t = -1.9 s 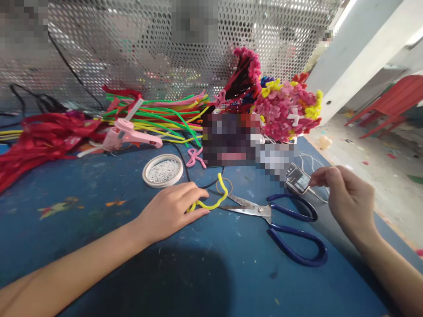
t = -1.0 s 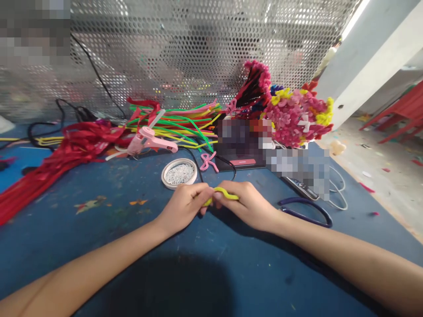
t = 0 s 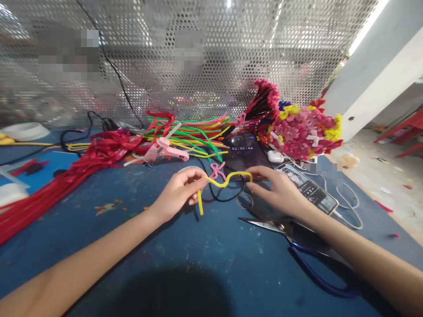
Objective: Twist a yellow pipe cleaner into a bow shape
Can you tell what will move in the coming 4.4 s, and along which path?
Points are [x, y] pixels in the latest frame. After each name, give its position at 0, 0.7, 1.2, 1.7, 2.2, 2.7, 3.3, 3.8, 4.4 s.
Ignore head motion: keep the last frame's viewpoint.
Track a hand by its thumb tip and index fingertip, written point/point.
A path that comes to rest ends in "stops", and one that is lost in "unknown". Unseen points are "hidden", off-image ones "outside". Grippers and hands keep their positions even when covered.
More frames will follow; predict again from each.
yellow pipe cleaner: [223, 184] [236, 184] [230, 217] [236, 228] [231, 209] [231, 212] [230, 227] [230, 202] [230, 203]
left hand: [210, 179]/[206, 183] [208, 194]/[210, 201] [217, 185]/[216, 196] [241, 253]/[248, 253] [233, 210]/[236, 211] [230, 216]/[227, 219] [238, 226]/[227, 229] [225, 193]/[220, 200] [226, 200]/[226, 208]
right hand: [248, 184]/[245, 175] [261, 181]/[265, 197] [248, 248]/[246, 265] [243, 211]/[230, 222] [236, 206]/[222, 201] [239, 219]/[220, 210] [233, 219]/[230, 222] [236, 194]/[239, 204] [231, 200]/[236, 203]

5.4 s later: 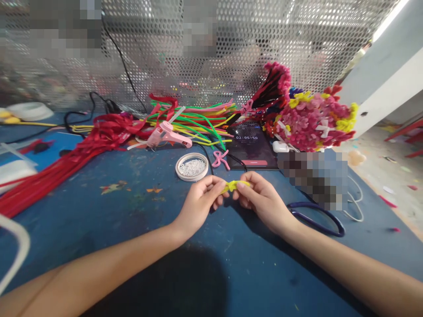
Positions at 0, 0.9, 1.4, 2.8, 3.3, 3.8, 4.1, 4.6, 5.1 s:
yellow pipe cleaner: [231, 186] [228, 185] [229, 182] [238, 195] [238, 194] [238, 193] [237, 194] [235, 198] [234, 195]
left hand: [226, 182]/[226, 191] [222, 179]/[218, 189] [222, 176]/[221, 185] [251, 226]/[236, 183] [234, 201]/[231, 186] [236, 201]/[233, 200] [241, 199]/[231, 190] [233, 190]/[229, 191] [227, 182]/[220, 186]
right hand: [237, 181]/[243, 187] [237, 184]/[244, 188] [249, 172]/[243, 180] [236, 192]/[240, 197] [238, 188]/[240, 194] [236, 188]/[240, 193] [235, 192]/[239, 196] [232, 194]/[230, 201] [232, 191]/[236, 200]

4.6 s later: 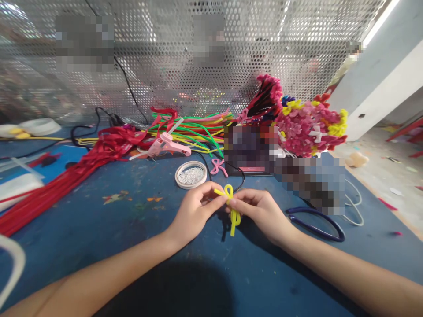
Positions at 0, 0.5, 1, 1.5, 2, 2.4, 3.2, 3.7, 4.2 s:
yellow pipe cleaner: [231, 204] [230, 202] [230, 202] [229, 192] [228, 193] [229, 197] [224, 196] [228, 203] [233, 203]
left hand: [229, 196]/[226, 198] [224, 189]/[217, 193] [231, 198]/[227, 194] [224, 190]/[220, 192] [222, 189]/[217, 193] [223, 191]/[218, 200] [220, 191]/[215, 210] [225, 198]/[221, 219] [230, 196]/[233, 220]
right hand: [228, 200]/[227, 207] [228, 197]/[232, 206] [229, 199]/[229, 206] [232, 192]/[235, 196] [236, 187]/[236, 198] [235, 190]/[242, 203] [241, 194]/[232, 190] [235, 196]/[234, 199] [231, 193]/[236, 214]

